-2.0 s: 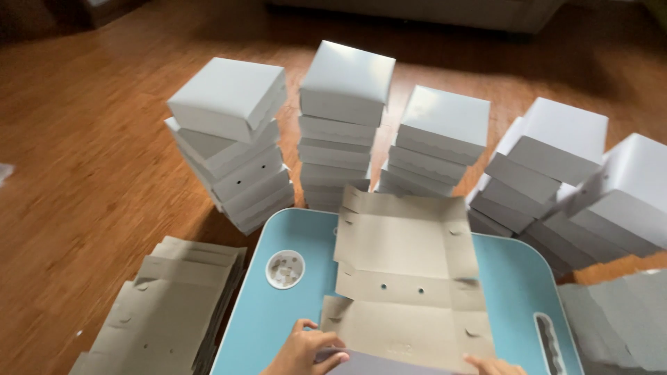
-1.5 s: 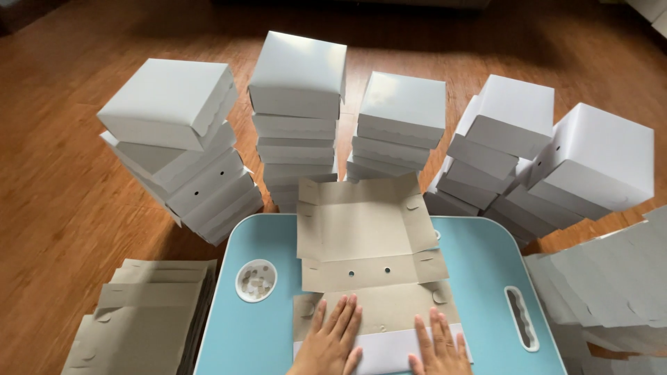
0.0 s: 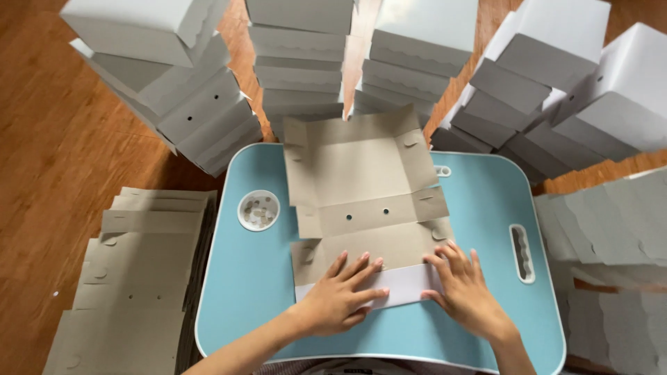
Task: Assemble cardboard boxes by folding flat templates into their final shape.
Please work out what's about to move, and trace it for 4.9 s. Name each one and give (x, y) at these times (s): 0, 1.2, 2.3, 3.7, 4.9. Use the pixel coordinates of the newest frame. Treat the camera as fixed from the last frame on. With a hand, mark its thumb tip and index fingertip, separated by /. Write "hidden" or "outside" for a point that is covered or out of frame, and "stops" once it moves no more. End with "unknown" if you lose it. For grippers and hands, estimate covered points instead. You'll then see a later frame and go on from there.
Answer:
flat cardboard box template: (367, 214) (387, 203) (387, 183) (402, 196) (405, 209)
left hand: (367, 308)/(385, 293) (382, 311)/(383, 232) (353, 282)/(363, 228) (324, 208)/(316, 177) (348, 227)/(338, 192)
right hand: (423, 291)/(427, 258) (395, 311)/(388, 231) (427, 283)/(419, 249) (450, 199)/(455, 188) (426, 270)/(452, 226)

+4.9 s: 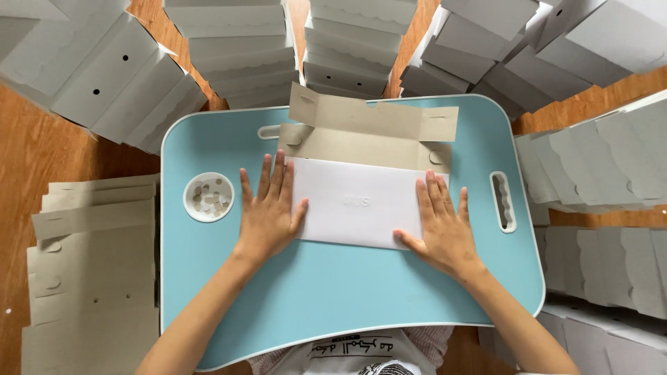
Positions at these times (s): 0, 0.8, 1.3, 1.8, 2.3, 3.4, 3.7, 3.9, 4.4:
flat cardboard box template: (367, 172) (360, 164) (360, 156) (367, 154) (341, 145) (329, 175) (328, 179) (326, 179) (331, 164)
left hand: (306, 200)/(291, 163) (308, 239)/(296, 169) (355, 214)/(339, 163) (300, 167)/(276, 156) (252, 150)/(276, 150) (364, 242)/(337, 185) (344, 240)/(324, 188) (331, 238)/(302, 191) (365, 237)/(338, 177)
right hand: (394, 233)/(418, 183) (398, 227)/(408, 161) (339, 239)/(339, 163) (377, 231)/(381, 160) (388, 202)/(381, 204) (340, 238)/(332, 199) (349, 229)/(339, 190) (365, 205)/(366, 164) (355, 171)/(344, 142)

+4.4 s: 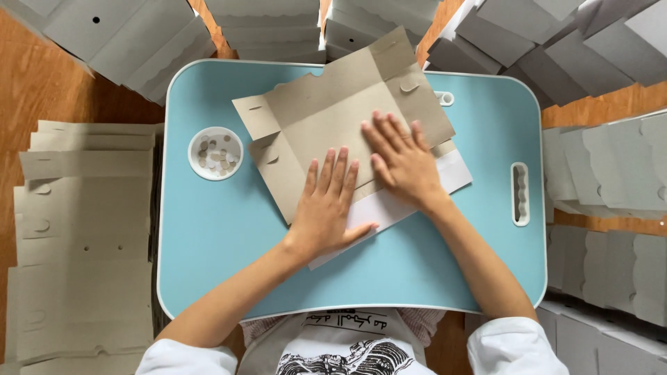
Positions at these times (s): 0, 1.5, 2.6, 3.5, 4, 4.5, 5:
flat cardboard box template: (349, 148) (369, 146) (365, 154) (365, 157) (366, 191) (368, 203) (370, 206)
left hand: (377, 229)/(355, 163) (357, 222)/(360, 177) (354, 95)/(360, 60) (303, 103)/(323, 84) (353, 140)/(336, 146) (346, 159)/(341, 119) (345, 163)/(357, 137)
right hand: (372, 158)/(364, 125) (386, 154)/(392, 117) (361, 100)/(378, 58) (406, 76)/(412, 80) (375, 133)/(383, 150) (367, 156)/(357, 132) (379, 160)/(374, 134)

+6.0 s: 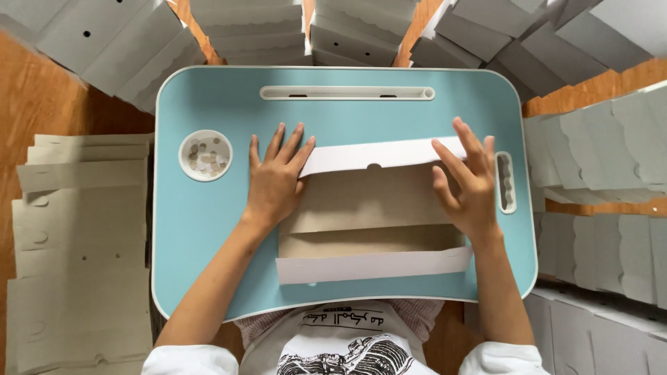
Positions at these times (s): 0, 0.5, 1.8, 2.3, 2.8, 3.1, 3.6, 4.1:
flat cardboard box template: (373, 210) (366, 182) (335, 161) (339, 162) (323, 152) (316, 155) (305, 166) (307, 163)
left hand: (301, 175)/(314, 141) (261, 174)/(275, 139) unknown
right hand: (435, 168)/(432, 144) (309, 297)/(292, 280) (460, 215)/(450, 211) (440, 188)/(437, 177) (419, 204)/(422, 187) (412, 203)/(422, 186) (410, 201)/(439, 168) (414, 200)/(446, 155)

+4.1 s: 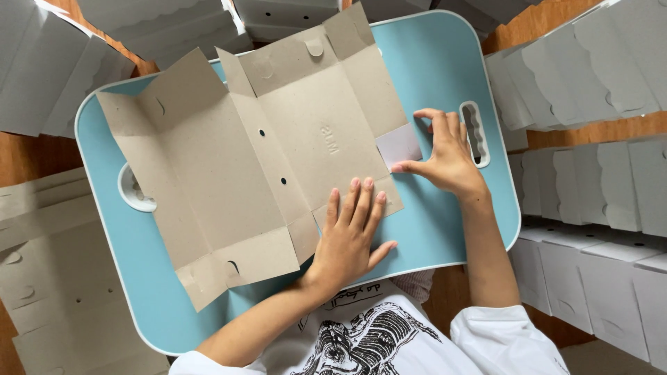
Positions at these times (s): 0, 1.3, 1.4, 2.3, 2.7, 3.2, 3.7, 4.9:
flat cardboard box template: (271, 158) (261, 144) stops
left hand: (398, 243)/(384, 194) (324, 174)/(333, 152) (317, 166)/(329, 128) (335, 182)/(338, 117) (336, 180)/(340, 113) (330, 181)/(321, 98) (314, 190)/(321, 99) (313, 182)/(325, 100)
right hand: (393, 172)/(417, 116) (405, 168)/(391, 151) (391, 173)/(389, 150) (353, 172)/(370, 132) (350, 177)/(347, 111) (348, 180)/(334, 108) (360, 173)/(331, 105) (340, 155)/(320, 143)

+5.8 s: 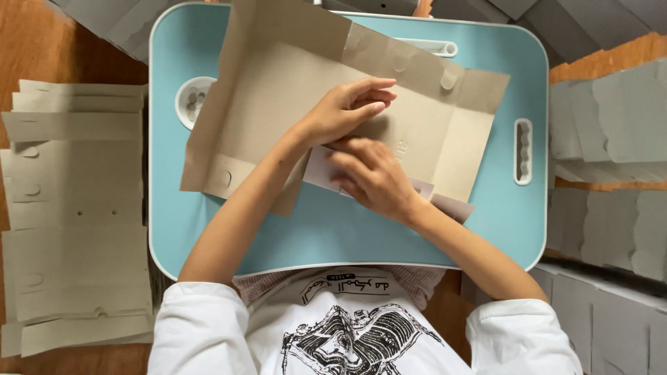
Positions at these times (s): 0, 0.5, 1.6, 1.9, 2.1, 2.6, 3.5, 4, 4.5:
flat cardboard box template: (339, 112) (337, 118) (341, 100) (358, 93) (360, 92) (373, 77) (387, 73) stops
left hand: (381, 105)/(394, 80) (314, 179)/(326, 118) (324, 158)/(326, 98) (340, 144)/(342, 96) (351, 151)/(348, 100) (295, 187)/(298, 156) (323, 152)/(326, 114) (342, 145)/(335, 107) (343, 143)/(337, 89)
right hand: (331, 178)/(331, 157) (327, 203)/(313, 185) (346, 188)/(348, 181) (329, 200)/(336, 174) (335, 194)/(339, 170) (375, 143)/(374, 147) (369, 152)/(360, 137) (377, 143)/(366, 114) (348, 151)/(338, 86)

